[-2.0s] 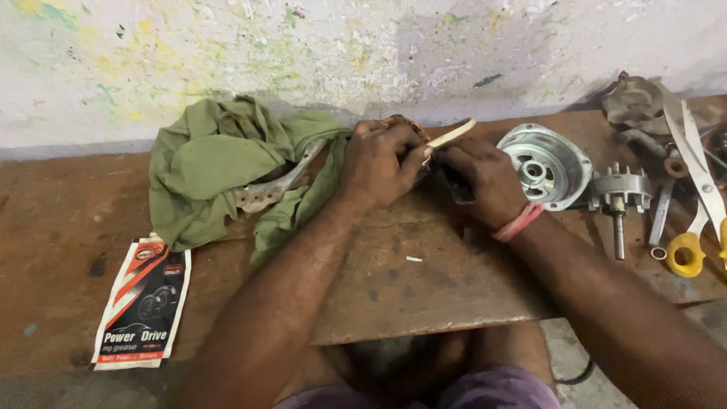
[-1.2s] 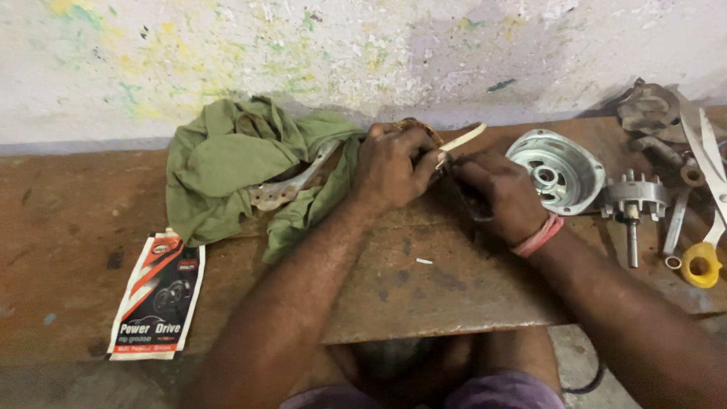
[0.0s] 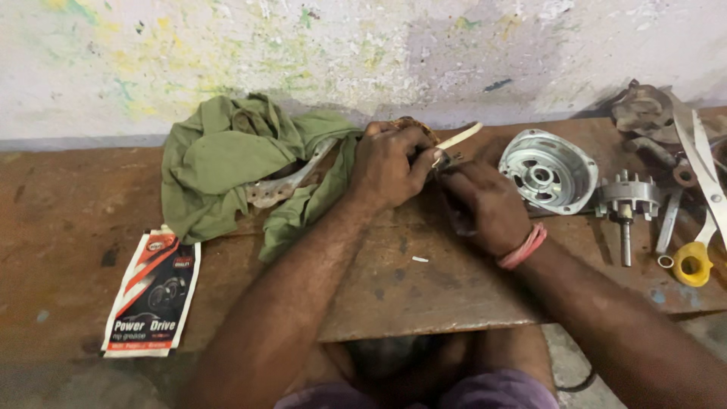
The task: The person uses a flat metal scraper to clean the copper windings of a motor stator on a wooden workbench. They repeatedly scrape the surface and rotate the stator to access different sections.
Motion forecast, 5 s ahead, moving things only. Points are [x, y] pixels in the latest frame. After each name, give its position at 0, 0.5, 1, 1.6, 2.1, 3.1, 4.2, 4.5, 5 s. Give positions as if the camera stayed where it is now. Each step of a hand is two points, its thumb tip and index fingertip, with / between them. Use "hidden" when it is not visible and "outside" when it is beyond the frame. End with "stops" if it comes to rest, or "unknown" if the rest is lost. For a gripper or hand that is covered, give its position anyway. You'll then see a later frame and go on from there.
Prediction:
flat black metal scraper: [457, 211] [452, 197] [457, 191] [513, 166] [471, 178] [463, 191] [455, 196] [457, 203] [452, 189]
left hand: [436, 153]/[426, 150] [438, 153]/[428, 149] [437, 152]/[426, 148] [423, 190]/[415, 164] [425, 186]/[413, 142] [420, 154]/[415, 145] [408, 153]/[398, 134] stops
right hand: [450, 196]/[439, 171] [454, 192]/[441, 168] [450, 187]/[441, 160] [494, 152]/[493, 140] [462, 167]/[453, 140] [462, 188]/[448, 166] [448, 197]/[440, 164] [448, 196]/[441, 168] [449, 189]/[441, 160]

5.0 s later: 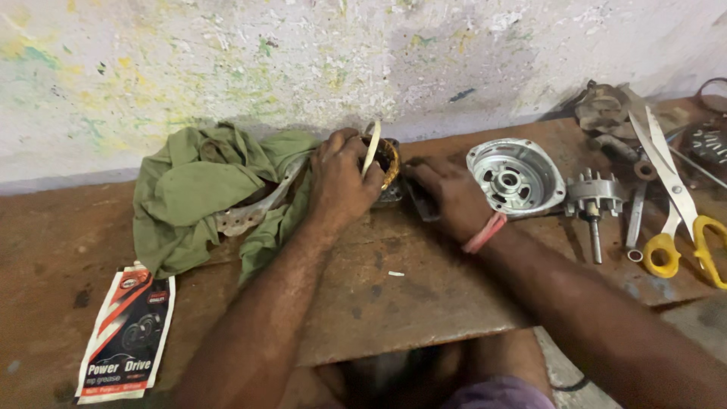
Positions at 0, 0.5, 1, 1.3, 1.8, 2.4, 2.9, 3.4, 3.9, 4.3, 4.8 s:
copper-wound motor stator with white lead: [375, 168] [377, 168] [376, 167] [377, 168] [378, 166] [373, 169] [376, 175] [386, 178] [378, 180] [378, 180] [387, 178]
flat black metal scraper: [420, 199] [427, 217] [424, 208] [425, 207] [431, 200] [436, 196] [459, 203] [467, 192] [448, 198] [440, 205] [436, 217]
left hand: [373, 167]/[365, 152] [377, 167]/[368, 151] [377, 167]/[366, 149] [377, 166]/[367, 149] [391, 161]/[373, 131] [400, 176]/[376, 122] [401, 206]/[413, 146] [399, 182]/[398, 170] [326, 156]/[269, 118] [319, 160]/[317, 139] [384, 174]/[381, 140]
right hand: [418, 198]/[407, 171] [420, 208]/[407, 181] [426, 206]/[409, 181] [423, 201]/[409, 176] [421, 197]/[416, 170] [434, 192]/[423, 166] [447, 180]/[442, 160] [450, 170]/[448, 152] [438, 187]/[428, 172] [430, 198]/[426, 180] [427, 213]/[418, 192]

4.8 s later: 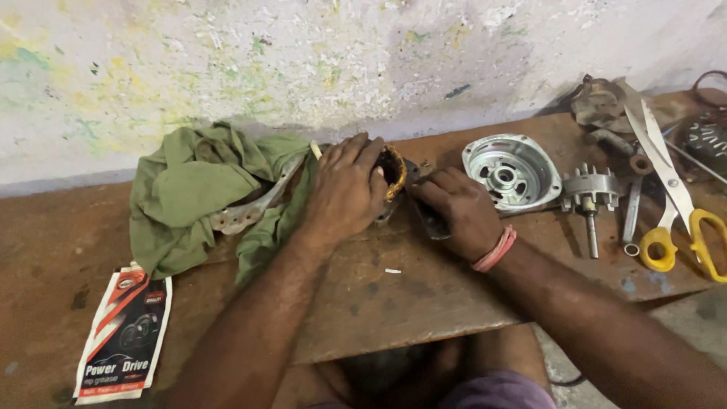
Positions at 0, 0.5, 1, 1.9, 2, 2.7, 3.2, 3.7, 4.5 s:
flat black metal scraper: [429, 215] [433, 213] [431, 200] [426, 199] [432, 208] [432, 212] [429, 207] [430, 196] [429, 206]
left hand: [377, 172]/[374, 138] [376, 174]/[375, 138] [374, 176]/[373, 141] [372, 176]/[371, 141] [372, 176]/[371, 140] [374, 176]/[371, 139] [369, 177]/[369, 139] [378, 170]/[370, 134] [389, 212]/[378, 186]
right hand: [421, 211]/[411, 189] [432, 212]/[419, 185] [426, 197]/[414, 177] [425, 200]/[416, 179] [427, 200]/[415, 181] [425, 201]/[411, 181] [425, 208]/[416, 186] [422, 191]/[417, 175] [422, 204]/[425, 191]

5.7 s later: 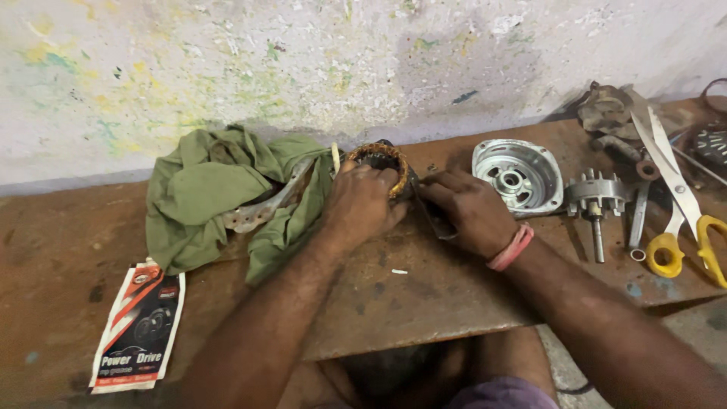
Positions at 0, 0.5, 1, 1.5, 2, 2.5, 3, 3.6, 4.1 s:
flat black metal scraper: [434, 215] [433, 199] [440, 214] [437, 200] [440, 206] [436, 201] [439, 201] [436, 194] [440, 208]

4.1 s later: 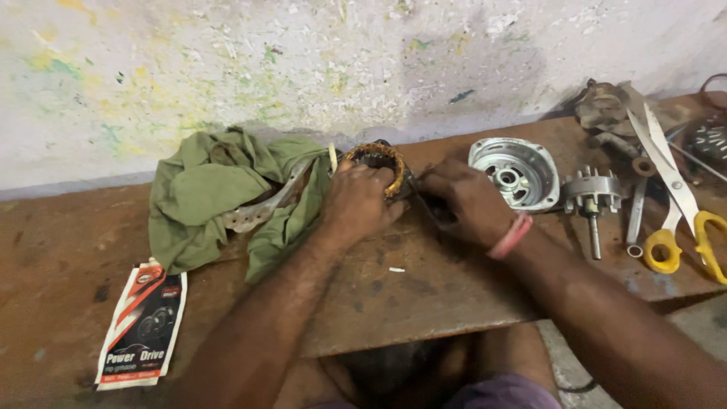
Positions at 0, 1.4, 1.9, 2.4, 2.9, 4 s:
flat black metal scraper: [435, 207] [446, 189] [467, 174] [469, 155] [474, 159] [431, 128]
left hand: [402, 207]/[387, 182] [408, 207]/[388, 177] [418, 193]/[413, 175] [414, 183]/[421, 179] [418, 179]/[418, 171] [407, 202]/[381, 134]
right hand: [427, 205]/[415, 184] [432, 190]/[425, 169] [437, 184]/[436, 179] [445, 181]/[439, 183] [440, 181]/[439, 171] [420, 154]/[422, 140]

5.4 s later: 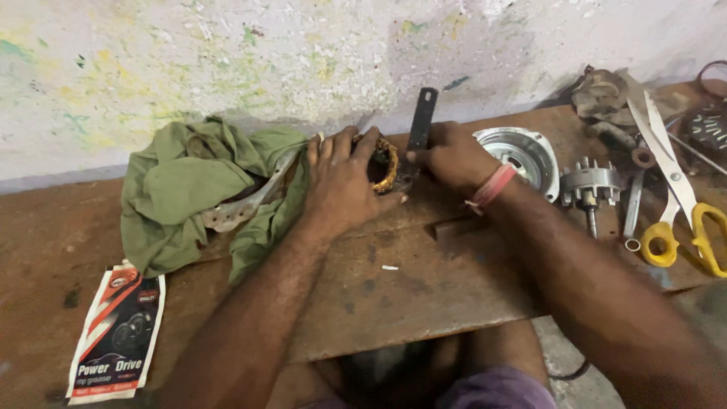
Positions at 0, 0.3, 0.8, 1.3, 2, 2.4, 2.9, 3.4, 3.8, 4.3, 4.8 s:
flat black metal scraper: [419, 130] [420, 127] [425, 125] [428, 134] [428, 138] [433, 134] [452, 113] [446, 118] [438, 116] [430, 112] [431, 118]
left hand: [401, 202]/[372, 131] [401, 202]/[374, 133] [399, 200]/[373, 130] [400, 201]/[373, 129] [399, 202]/[372, 131] [400, 201]/[374, 128] [408, 204]/[380, 163] [405, 205]/[385, 171] [402, 221]/[385, 160] [410, 210]/[375, 129] [409, 210]/[374, 129]
right hand: [413, 159]/[413, 155] [414, 159]/[414, 152] [416, 153]/[419, 151] [417, 161]/[423, 159] [414, 165]/[423, 166] [420, 162]/[425, 160] [426, 139]/[434, 138] [424, 147]/[428, 137] [423, 149]/[429, 139] [418, 141]/[429, 133] [420, 144]/[423, 138]

